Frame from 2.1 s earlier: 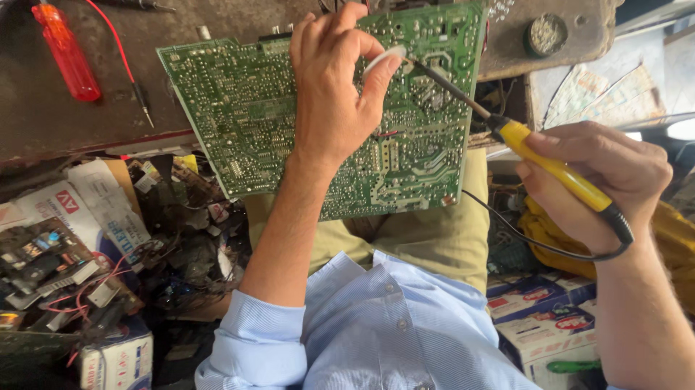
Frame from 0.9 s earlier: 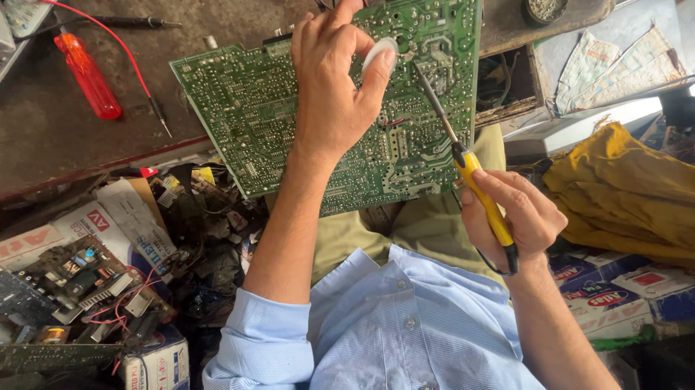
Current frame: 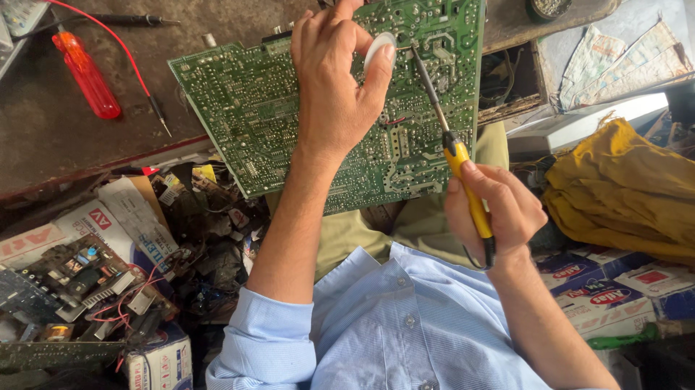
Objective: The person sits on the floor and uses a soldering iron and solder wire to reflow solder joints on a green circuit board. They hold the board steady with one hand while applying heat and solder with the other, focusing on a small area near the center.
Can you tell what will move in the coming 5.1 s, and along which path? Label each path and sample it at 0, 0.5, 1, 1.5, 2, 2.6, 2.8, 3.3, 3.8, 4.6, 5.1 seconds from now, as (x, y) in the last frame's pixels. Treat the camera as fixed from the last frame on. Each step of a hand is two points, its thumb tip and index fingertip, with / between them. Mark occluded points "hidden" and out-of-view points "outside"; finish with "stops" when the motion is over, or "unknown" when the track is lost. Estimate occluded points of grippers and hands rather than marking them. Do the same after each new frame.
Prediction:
yellow soldering iron: (457, 157) (448, 165) (462, 194) (426, 184) (425, 179) (423, 176) (424, 175) (424, 175) (422, 176) (435, 172) (440, 168)
white solder wire spool: (379, 52) (378, 59) (374, 41) (377, 42) (376, 41) (375, 42) (374, 44) (373, 45) (372, 50) (374, 68) (373, 69)
left hand: (387, 50)/(372, 30) (389, 57)/(370, 57) (381, 39)/(361, 36) (385, 40)/(366, 41) (385, 39)/(365, 40) (384, 42)/(364, 40) (382, 42)/(362, 41) (379, 43)/(360, 44) (382, 46)/(360, 50) (382, 75)/(360, 58) (384, 70)/(364, 71)
right hand: (461, 174)/(468, 169) (451, 182)/(460, 177) (460, 210)/(472, 201) (427, 192)/(440, 191) (425, 189)/(436, 188) (420, 187)/(432, 183) (421, 186)/(430, 182) (421, 187)/(428, 184) (414, 188)/(423, 184) (431, 186)/(435, 179) (437, 184)/(448, 179)

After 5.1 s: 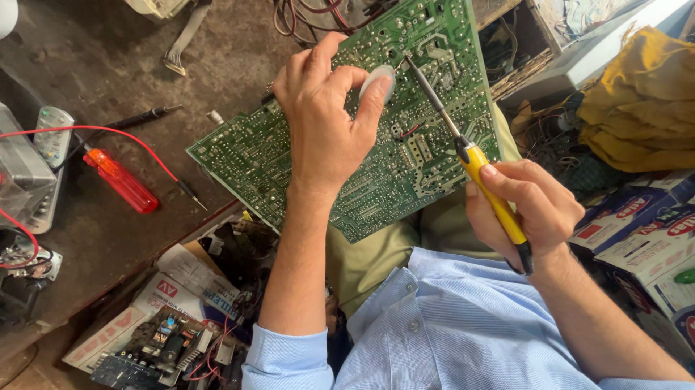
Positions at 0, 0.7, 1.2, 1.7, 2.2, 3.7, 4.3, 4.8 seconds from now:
yellow soldering iron: (475, 161) (480, 161) (483, 158) (502, 144) (584, 175) (550, 118) (537, 109) (540, 109)
white solder wire spool: (377, 85) (380, 90) (382, 92) (384, 92) (306, 200) (411, 82) stops
left hand: (389, 83)/(368, 89) (391, 89)/(369, 97) (392, 92)/(371, 97) (393, 88)/(373, 95) (314, 208)/(300, 201) (406, 73)/(396, 95) stops
right hand: (476, 177)/(486, 171) (480, 177)/(490, 170) (484, 174)/(489, 168) (507, 151)/(519, 147) (595, 180)/(603, 157) (561, 130)/(574, 110) (549, 118)/(560, 101) (554, 120)/(565, 104)

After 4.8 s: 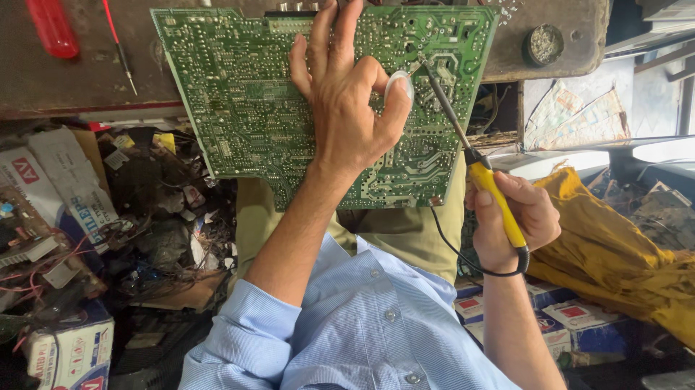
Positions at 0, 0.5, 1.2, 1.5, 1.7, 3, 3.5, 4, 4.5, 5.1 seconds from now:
yellow soldering iron: (481, 175) (479, 171) (509, 153) (516, 149) (518, 147) (515, 193) (583, 194) (616, 198) hidden hidden
white solder wire spool: (399, 92) (398, 93) (407, 97) (409, 99) (410, 99) (401, 101) (275, 73) (140, 19) (129, 25) (129, 25)
left hand: (400, 81)/(383, 99) (399, 82)/(382, 100) (409, 84)/(389, 100) (409, 86)/(390, 102) (408, 87)/(391, 101) (402, 92)/(383, 104) (253, 76)/(248, 88) outside (219, 194)/(188, 201) (250, 77)/(223, 79)
right hand: (487, 189)/(500, 181) (484, 182)/(495, 179) (521, 167)/(522, 159) (528, 161)/(527, 156) (532, 159)/(532, 153) (526, 208)/(532, 200) (587, 234)/(597, 224) (625, 262)/(605, 226) (661, 295)/(628, 256) (670, 230)/(641, 198)

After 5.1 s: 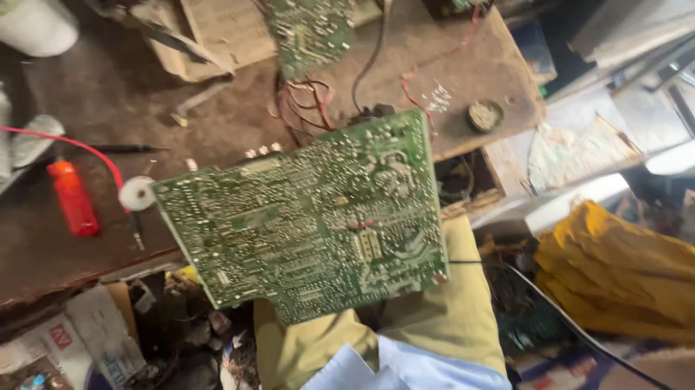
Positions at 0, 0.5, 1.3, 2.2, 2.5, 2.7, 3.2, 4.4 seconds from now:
yellow soldering iron: hidden hidden hidden (481, 282) (531, 263) (591, 248) (542, 299) (448, 262)
left hand: (220, 220)/(201, 226) (181, 361)/(160, 343) (133, 362)/(111, 304) (346, 336)/(330, 304) (357, 328)/(344, 302) (348, 322)/(337, 298) (341, 333)/(335, 318) (325, 319)/(318, 317)
right hand: outside/(657, 225) outside/(671, 282) (674, 297)/(643, 256) (478, 372)/(476, 331) (499, 341)/(508, 292) (514, 344)/(548, 293) outside/(555, 303) (458, 282)/(465, 268)

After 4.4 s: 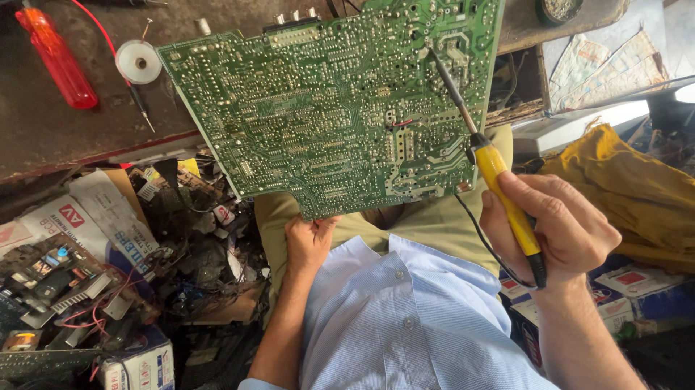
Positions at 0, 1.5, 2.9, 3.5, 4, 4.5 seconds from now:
yellow soldering iron: (490, 165) (479, 167) (485, 162) (457, 170) (437, 173) (427, 176)
right hand: (495, 185)/(508, 172) (479, 189)/(492, 179) (487, 186)/(500, 175) (452, 198)/(456, 181) (435, 196)/(447, 187) (417, 202)/(426, 189)

